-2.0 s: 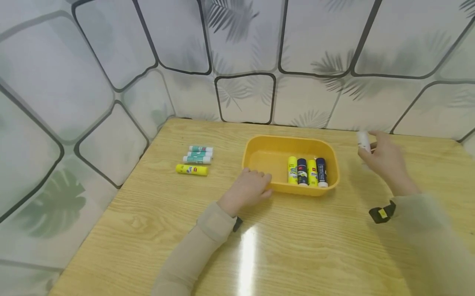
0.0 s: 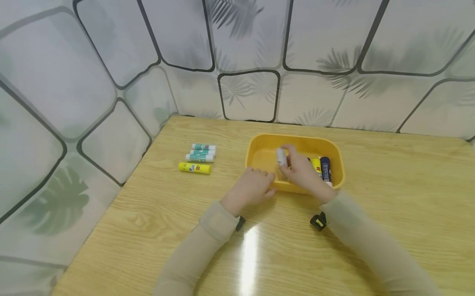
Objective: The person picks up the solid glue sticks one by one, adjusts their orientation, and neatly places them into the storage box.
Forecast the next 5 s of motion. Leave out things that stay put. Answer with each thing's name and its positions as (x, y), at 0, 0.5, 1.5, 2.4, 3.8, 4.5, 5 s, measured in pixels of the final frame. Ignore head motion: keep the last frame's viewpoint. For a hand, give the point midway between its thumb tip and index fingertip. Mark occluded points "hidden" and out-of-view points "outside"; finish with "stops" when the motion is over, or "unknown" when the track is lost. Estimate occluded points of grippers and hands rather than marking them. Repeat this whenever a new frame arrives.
right hand: (281, 156) (280, 155) (278, 162) (279, 166) (281, 165) (280, 163) (282, 160)

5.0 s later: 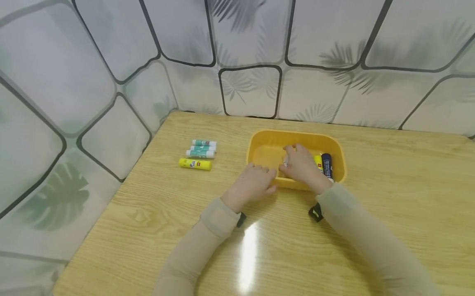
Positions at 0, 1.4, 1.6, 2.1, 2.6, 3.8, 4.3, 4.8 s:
right hand: (283, 156) (307, 180) (307, 183) (308, 186) stops

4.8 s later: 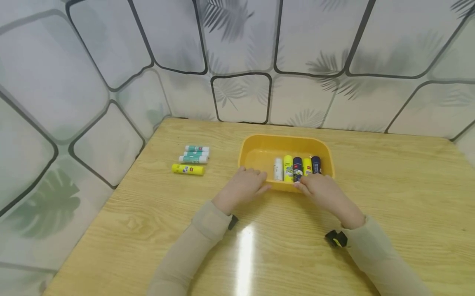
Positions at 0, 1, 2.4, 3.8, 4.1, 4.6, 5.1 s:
left hand: (265, 186) (266, 185) (216, 174) (195, 172) (196, 171) stops

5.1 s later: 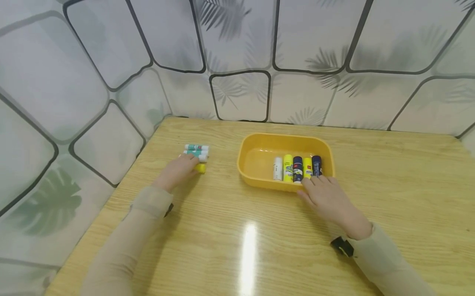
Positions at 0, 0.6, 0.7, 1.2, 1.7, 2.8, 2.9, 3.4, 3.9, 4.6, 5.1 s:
yellow glue stick: (191, 168) (193, 168) (194, 168) (203, 165) (213, 156) (239, 137) (241, 138) (255, 146) (261, 156) (264, 161) (266, 164)
left hand: (198, 170) (203, 170) (203, 170) (209, 169) (215, 159) (242, 131) (244, 131) (257, 140) (263, 148) (265, 156) (268, 161)

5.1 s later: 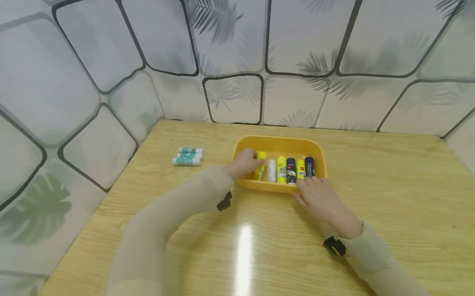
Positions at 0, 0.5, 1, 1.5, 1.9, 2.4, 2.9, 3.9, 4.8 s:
left hand: (262, 163) (262, 166) (260, 171) (262, 167) (263, 166) (263, 166) (262, 161) (256, 154) (213, 150)

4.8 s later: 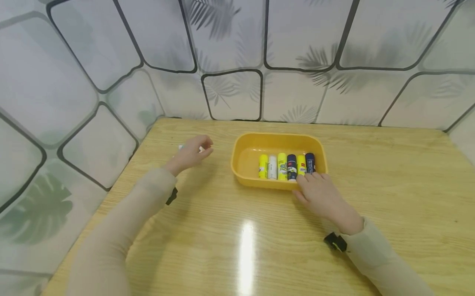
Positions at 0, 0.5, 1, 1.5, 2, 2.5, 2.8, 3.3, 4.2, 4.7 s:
green and white glue stick: (187, 159) (187, 159) (187, 159) (189, 159) (190, 159) (192, 160) (193, 161) (193, 161) (195, 161) (200, 155)
green and white glue stick: (190, 153) (190, 153) (190, 153) (190, 153) (192, 150) (193, 146) (193, 144) (195, 137) (198, 124) (198, 124)
green and white glue stick: (191, 148) (191, 148) (191, 148) (191, 148) (192, 145) (193, 141) (195, 138) (198, 129) (201, 120) (201, 120)
left hand: (213, 148) (199, 152) (190, 158) (191, 160) (193, 162) (196, 163) (196, 164) (196, 164) (196, 164) (201, 160)

